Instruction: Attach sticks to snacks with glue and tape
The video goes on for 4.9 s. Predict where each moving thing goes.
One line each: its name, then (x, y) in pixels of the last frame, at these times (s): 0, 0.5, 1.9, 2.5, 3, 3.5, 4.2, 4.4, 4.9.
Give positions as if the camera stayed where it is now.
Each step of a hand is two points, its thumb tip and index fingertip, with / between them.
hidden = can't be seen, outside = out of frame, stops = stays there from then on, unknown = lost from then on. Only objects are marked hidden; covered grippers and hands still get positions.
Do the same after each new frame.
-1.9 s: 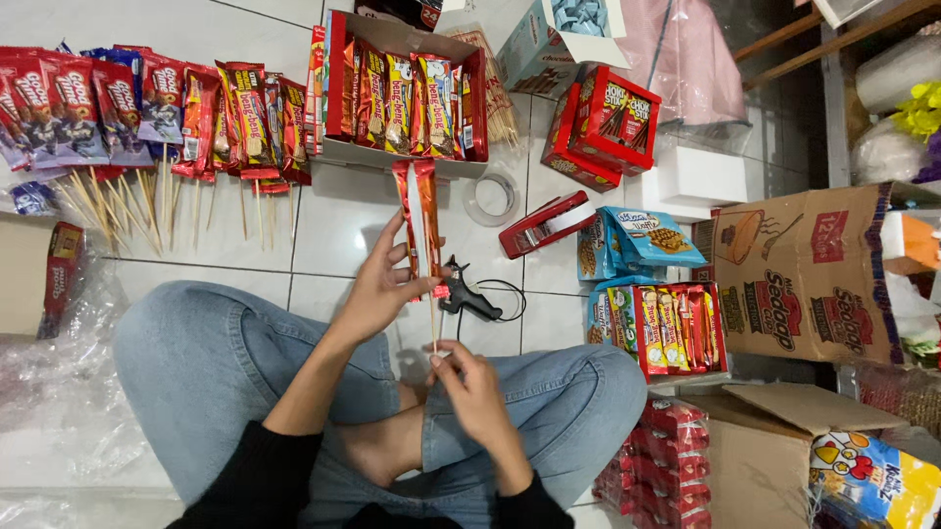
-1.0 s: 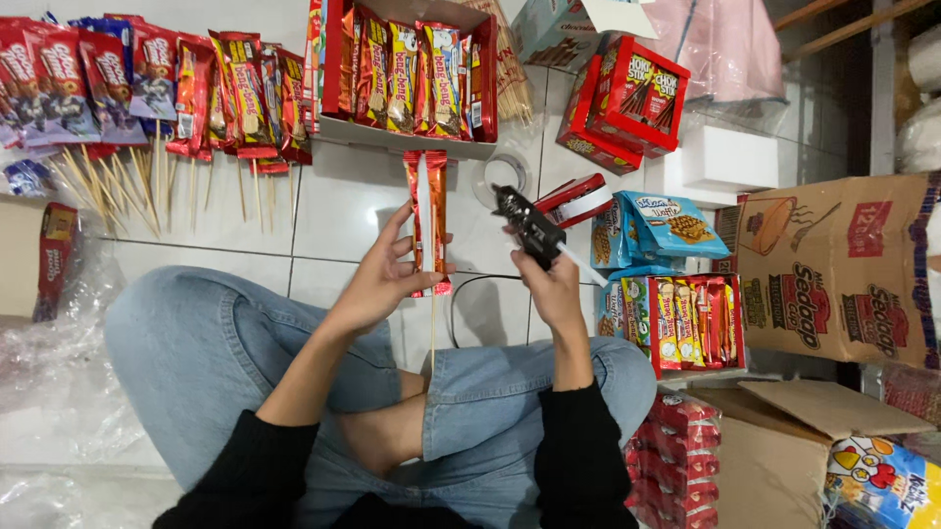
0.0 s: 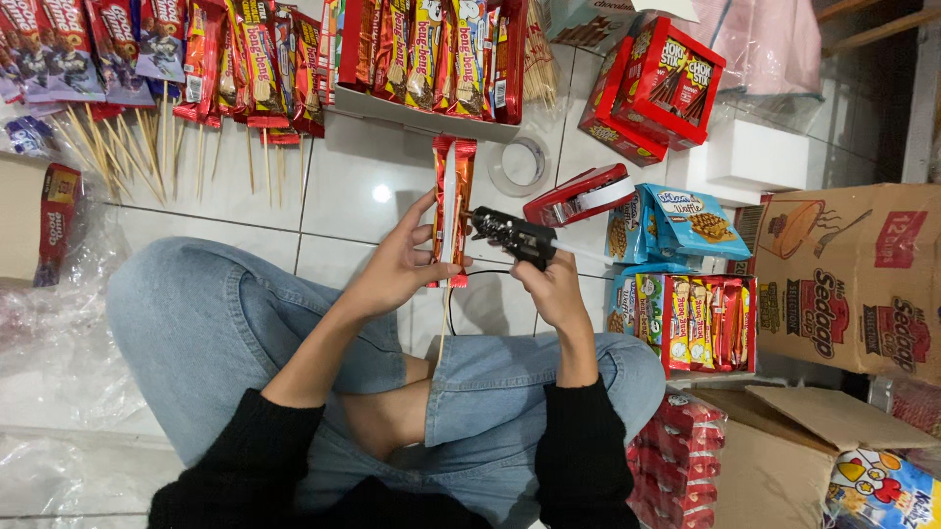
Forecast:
red snack bar on a wooden skewer: (450, 210) (448, 207) (423, 190) (407, 180) (405, 175) (405, 176) (391, 185) (386, 186) (469, 237)
black hot glue gun: (513, 235) (506, 238) (508, 235) (465, 255) stops
left hand: (460, 274)/(440, 186) (459, 269)/(436, 186) (445, 252)/(404, 174) (439, 237)/(385, 165) (439, 235)/(382, 164) (412, 221)/(386, 162) (410, 205)/(398, 180) (405, 204)/(404, 191) (473, 273)/(470, 239)
right hand: (513, 269)/(525, 284) (504, 265)/(519, 283) (515, 267)/(512, 234) (455, 265)/(439, 267) (453, 278)/(441, 280) (449, 281)/(439, 286) (438, 289)/(432, 299) (433, 290)/(428, 302) (459, 243)/(501, 217)

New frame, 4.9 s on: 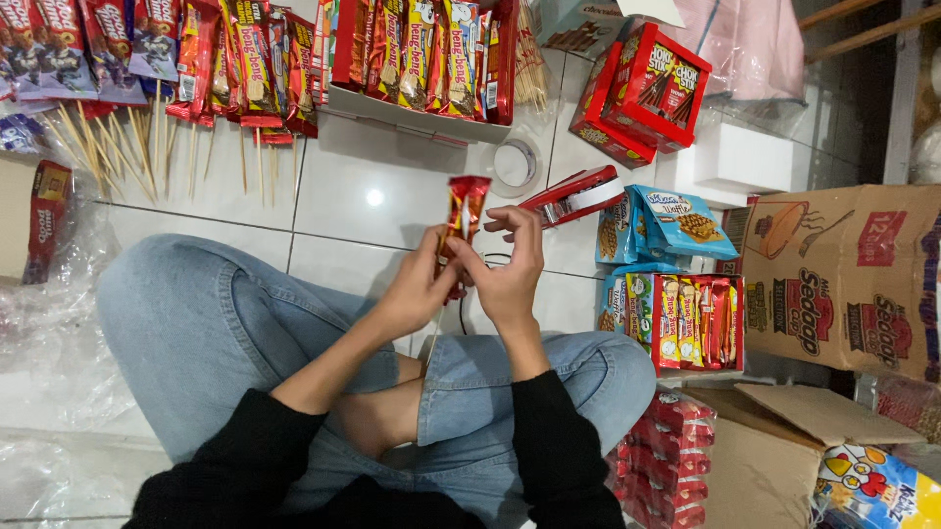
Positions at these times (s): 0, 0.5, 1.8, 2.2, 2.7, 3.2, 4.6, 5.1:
left hand: (466, 268)/(463, 235) (483, 283)/(484, 254) (454, 254)/(433, 213) (455, 254)/(431, 212) (456, 251)/(434, 208) (460, 258)/(451, 227) (459, 267)/(441, 233) (466, 266)/(459, 226)
right hand: (451, 237)/(493, 212) (499, 223)/(518, 216) (564, 217)/(558, 213) (555, 221)/(546, 221) (543, 219)/(536, 225) (524, 227)/(524, 234) (461, 226)/(481, 200) (483, 217)/(470, 201)

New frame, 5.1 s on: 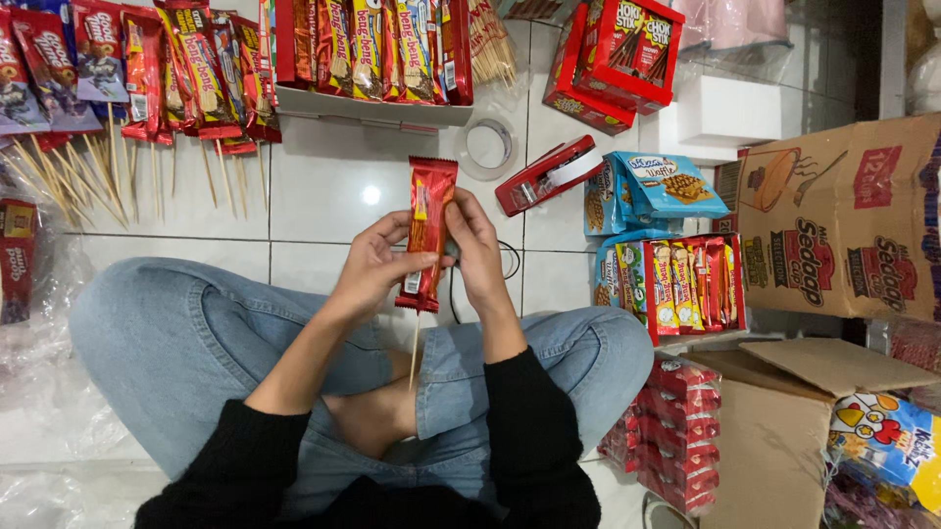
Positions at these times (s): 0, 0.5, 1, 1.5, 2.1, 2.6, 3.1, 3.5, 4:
red snack bar on a wooden skewer: (425, 232) (417, 224) (416, 225) (418, 226) (420, 225) (419, 224) (422, 224) (417, 208) (409, 202)
left hand: (440, 257)/(430, 217) (432, 246)/(422, 214) (432, 248)/(423, 210) (431, 248)/(422, 210) (431, 247)/(422, 210) (429, 244)/(423, 212) (430, 243)/(424, 208) (433, 256)/(413, 191) (434, 267)/(411, 190)
right hand: (452, 205)/(439, 190) (544, 193)/(537, 202) (518, 193)/(512, 197) (509, 200)/(510, 202) (509, 200)/(511, 202) (514, 195)/(510, 201) (503, 204)/(503, 210) (468, 209)/(466, 204) (425, 237)/(427, 227)

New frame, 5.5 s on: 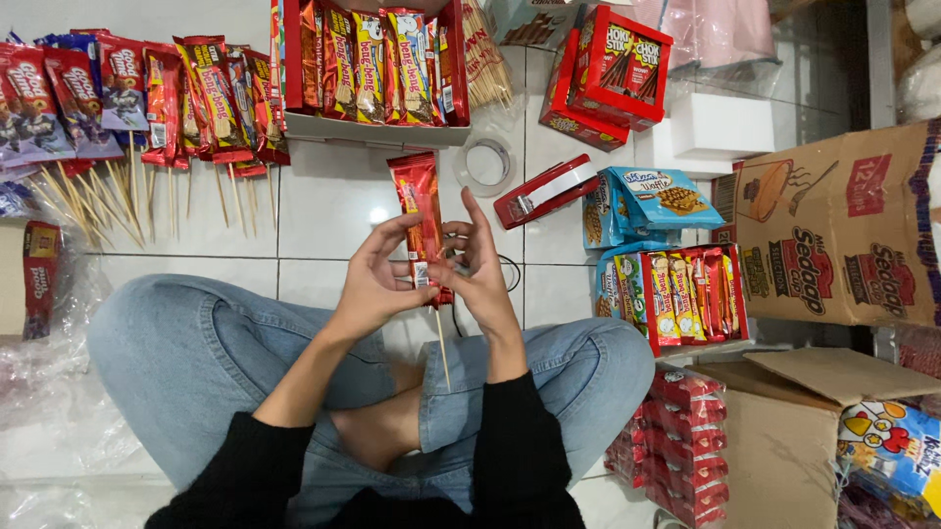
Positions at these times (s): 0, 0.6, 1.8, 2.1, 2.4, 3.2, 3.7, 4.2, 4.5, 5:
red snack bar on a wooden skewer: (422, 228) (426, 236) (168, 94) (192, 113) stops
red tape dispenser: (545, 191) (545, 191) (551, 199) (553, 195) (554, 195) (564, 191) (563, 191) (548, 193) (552, 194) (562, 195)
left hand: (441, 296)/(421, 217) (441, 303)/(426, 221) (180, 107)/(137, 94) (205, 97)/(212, 112) (459, 236)/(454, 206) (566, 198)/(557, 180) (567, 197)/(560, 183) (542, 220)/(530, 188) (535, 201)/(527, 197) (578, 169)/(572, 170)
right hand: (422, 270)/(471, 195) (423, 302)/(458, 201) (583, 194)/(596, 172) (575, 205)/(597, 154) (587, 190)/(578, 171) (587, 186)/(584, 158) (587, 185)/(584, 159) (583, 185)/(576, 167) (587, 185)/(578, 168) (591, 183)/(582, 169)

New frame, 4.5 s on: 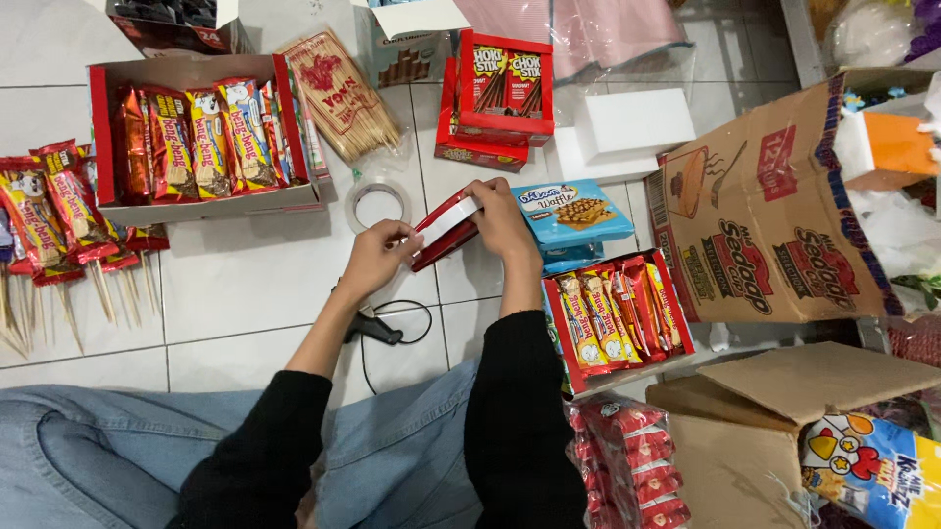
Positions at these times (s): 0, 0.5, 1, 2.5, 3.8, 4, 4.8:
red tape dispenser: (445, 229) (450, 229) (449, 218) (438, 230) (436, 231) (417, 235) (421, 234)
nearly empty white tape roll: (457, 215) (459, 212) (456, 209) (435, 223) (434, 222) (425, 220) (423, 222)
left hand: (423, 240)/(417, 238) (446, 203)/(445, 203) (463, 229)/(421, 208) (427, 251)/(410, 225) (422, 253)/(400, 214) (399, 262)/(373, 229) (394, 266)/(378, 224)
right hand: (478, 213)/(463, 199) (483, 211)/(468, 198) (478, 211)/(468, 183) (440, 235)/(444, 215) (436, 248)/(442, 190) (404, 240)/(468, 186) (414, 244)/(460, 201)

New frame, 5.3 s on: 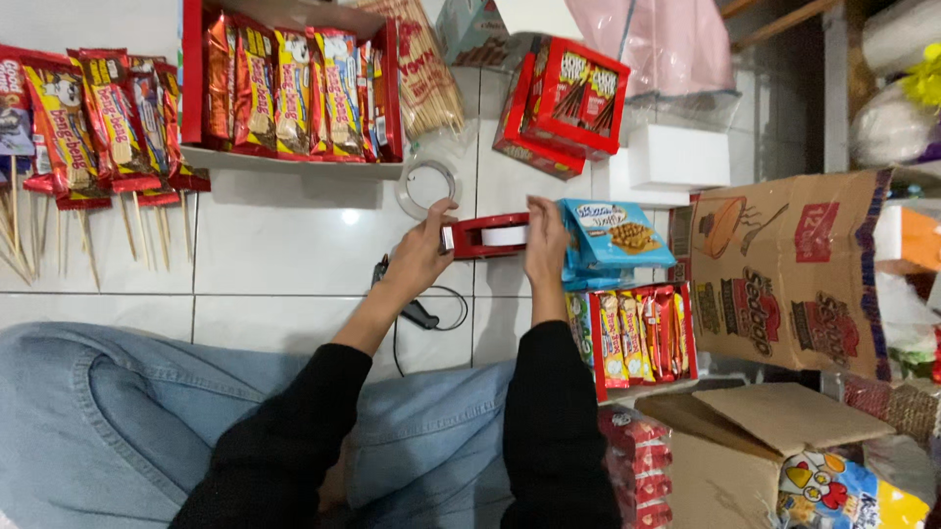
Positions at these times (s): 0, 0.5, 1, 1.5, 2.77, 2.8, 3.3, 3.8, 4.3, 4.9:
nearly empty white tape roll: (504, 235) (517, 221) (510, 217) (418, 265) outside outside outside stops
black tape dispenser spool: hidden (515, 231) (511, 215) (422, 270) (321, 243) (321, 243) (319, 242) (313, 232) (326, 234) (312, 231)
clear tape roll: (428, 187) (428, 187) (428, 187) (428, 187) (428, 187) (428, 187) (428, 187) (430, 178) (459, 203) (359, 284)
left hand: (448, 256)/(453, 207) (484, 260)/(483, 216) (507, 259)/(494, 194) (378, 259)/(401, 256) (321, 244)/(318, 235) (320, 244)/(318, 234) (320, 243)/(312, 233) (301, 237)/(303, 226) (297, 235)/(284, 205) (345, 304)/(335, 281)
right hand: (536, 207)/(531, 199) (534, 225)/(530, 207) (530, 206)/(530, 193) (434, 246)/(435, 229) outside outside outside (410, 205)/(427, 186) (479, 181)/(476, 171) (435, 277)/(418, 234)

